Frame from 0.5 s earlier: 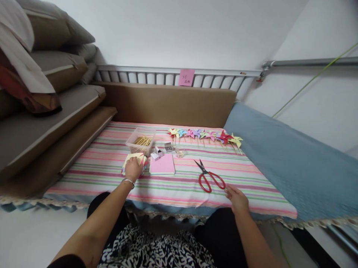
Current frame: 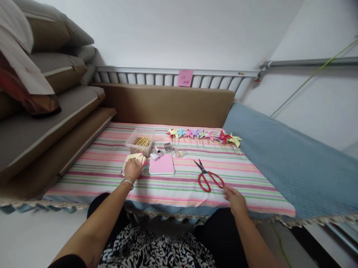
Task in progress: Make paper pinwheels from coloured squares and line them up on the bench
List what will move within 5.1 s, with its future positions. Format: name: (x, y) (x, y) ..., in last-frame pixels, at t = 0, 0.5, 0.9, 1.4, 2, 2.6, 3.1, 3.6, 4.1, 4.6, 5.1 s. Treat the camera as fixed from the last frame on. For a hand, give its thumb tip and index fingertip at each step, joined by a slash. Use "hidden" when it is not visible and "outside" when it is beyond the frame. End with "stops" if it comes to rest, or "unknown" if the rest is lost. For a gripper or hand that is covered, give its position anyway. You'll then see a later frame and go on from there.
red-handled scissors: (205, 173) (205, 173) (205, 173) (205, 173) (205, 173) (206, 174) (208, 183) (190, 230) (187, 224) (186, 222) (185, 221)
pale yellow paper square: (135, 158) (130, 151) (124, 145) (150, 174) (142, 171) (158, 174) (158, 175) (156, 173) (154, 176) (156, 180) (158, 180)
right hand: (223, 188)/(225, 187) (225, 189)/(226, 188) (227, 189)/(228, 187) (159, 172)/(159, 174) (154, 172)/(153, 174) (206, 184)/(209, 177) (208, 187)/(208, 179) (187, 249)/(181, 224) (178, 228)/(177, 225) (176, 225)/(176, 223) (176, 225)/(176, 223)

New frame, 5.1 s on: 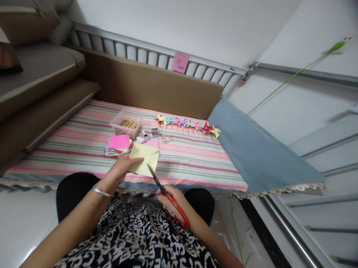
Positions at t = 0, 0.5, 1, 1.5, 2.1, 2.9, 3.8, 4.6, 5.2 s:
red-handled scissors: (166, 194) (166, 193) (166, 193) (166, 193) (166, 200) (167, 159) (162, 180) (160, 183) (160, 184)
pale yellow paper square: (144, 159) (144, 159) (144, 159) (144, 159) (137, 156) (148, 164) (135, 153) stops
left hand: (145, 159)/(144, 156) (146, 159)/(144, 156) (146, 159)/(145, 156) (146, 159)/(145, 157) (140, 157)/(138, 154) (143, 155)/(146, 156) (137, 153)/(136, 150) stops
right hand: (157, 196)/(157, 195) (157, 196)/(157, 196) (157, 196)/(157, 197) (157, 197)/(158, 198) (165, 208)/(158, 201) (159, 164)/(160, 156) (154, 187)/(154, 182) (152, 188)/(152, 189) (152, 191)/(152, 190)

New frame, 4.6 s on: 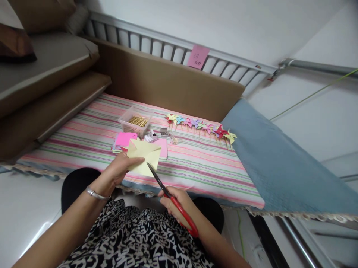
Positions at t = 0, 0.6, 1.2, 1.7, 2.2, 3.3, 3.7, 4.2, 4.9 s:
red-handled scissors: (169, 196) (169, 197) (170, 198) (171, 200) hidden (175, 170) (178, 201) (175, 206) (174, 205)
pale yellow paper square: (144, 157) (143, 158) (144, 159) (145, 159) (137, 156) (155, 166) (145, 162) (146, 165) (148, 167)
left hand: (146, 159)/(146, 151) (145, 160)/(146, 151) (147, 161)/(147, 153) (148, 161)/(147, 153) (141, 159)/(140, 152) (160, 170)/(159, 161) (149, 165)/(147, 157) (149, 167)/(148, 158) (151, 170)/(149, 164)

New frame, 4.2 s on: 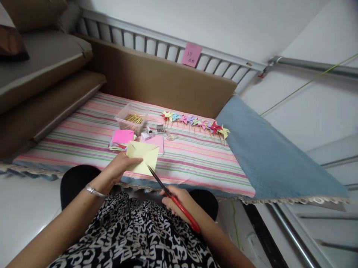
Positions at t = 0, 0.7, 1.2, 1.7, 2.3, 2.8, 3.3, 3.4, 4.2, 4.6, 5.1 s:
red-handled scissors: (170, 195) (169, 194) (169, 194) (170, 194) (173, 195) (173, 164) (172, 164) (171, 165) (172, 194) stops
pale yellow paper square: (143, 158) (144, 159) (144, 158) (144, 158) (141, 155) (155, 176) (153, 160) (151, 161) (146, 158) stops
left hand: (145, 160)/(144, 152) (147, 162)/(146, 157) (147, 162)/(146, 155) (148, 161)/(147, 154) (145, 157)/(143, 152) (156, 178)/(158, 174) (155, 163)/(156, 159) (155, 163)/(155, 158) (149, 159)/(148, 153) stops
right hand: (161, 199)/(160, 196) (160, 198)/(159, 195) (160, 198)/(159, 195) (160, 197)/(159, 194) (174, 200)/(166, 193) (166, 172)/(166, 161) (162, 164)/(167, 157) (161, 164)/(166, 158) (163, 195)/(163, 196) stops

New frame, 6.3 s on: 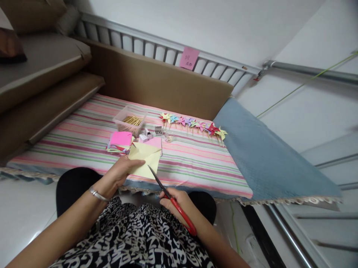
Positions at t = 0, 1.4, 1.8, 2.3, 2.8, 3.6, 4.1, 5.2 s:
red-handled scissors: (170, 197) (184, 197) (168, 167) (170, 166) (171, 194) (187, 191) (197, 160) (188, 144)
pale yellow paper square: (144, 160) (141, 160) (153, 179) (150, 163) (142, 161) (136, 155) (135, 151) (148, 129)
left hand: (147, 162)/(147, 156) (143, 163)/(144, 158) (154, 176)/(155, 175) (154, 165)/(154, 158) (146, 161)/(145, 154) (138, 155)/(138, 150) (134, 152)/(135, 149) (148, 129)/(149, 126)
right hand: (159, 201)/(160, 200) (177, 200)/(174, 190) (163, 174)/(162, 162) (161, 167)/(164, 159) (162, 197)/(160, 194) (182, 194)/(179, 188) (194, 160)/(197, 158) (152, 136)/(152, 140)

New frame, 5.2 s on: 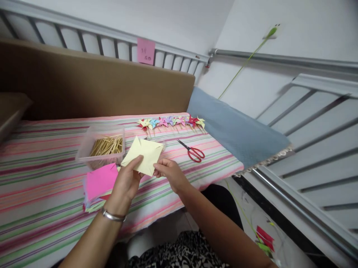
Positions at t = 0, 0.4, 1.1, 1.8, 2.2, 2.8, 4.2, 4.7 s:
pale yellow paper square: (143, 156) (144, 152) (149, 155) (149, 156) (150, 157) (151, 160) stops
left hand: (144, 157)/(142, 150) (146, 154)/(141, 147) (153, 159)/(147, 151) (155, 160)/(150, 152) (154, 160)/(150, 153) (155, 161)/(150, 151) (149, 161)/(147, 158) (152, 162)/(150, 159)
right hand: (154, 164)/(155, 168) (165, 165)/(164, 166) (157, 173)/(155, 174) (158, 163)/(157, 166) (158, 162)/(158, 165) (160, 158)/(162, 140) (168, 178)/(157, 173) (161, 175)/(159, 175)

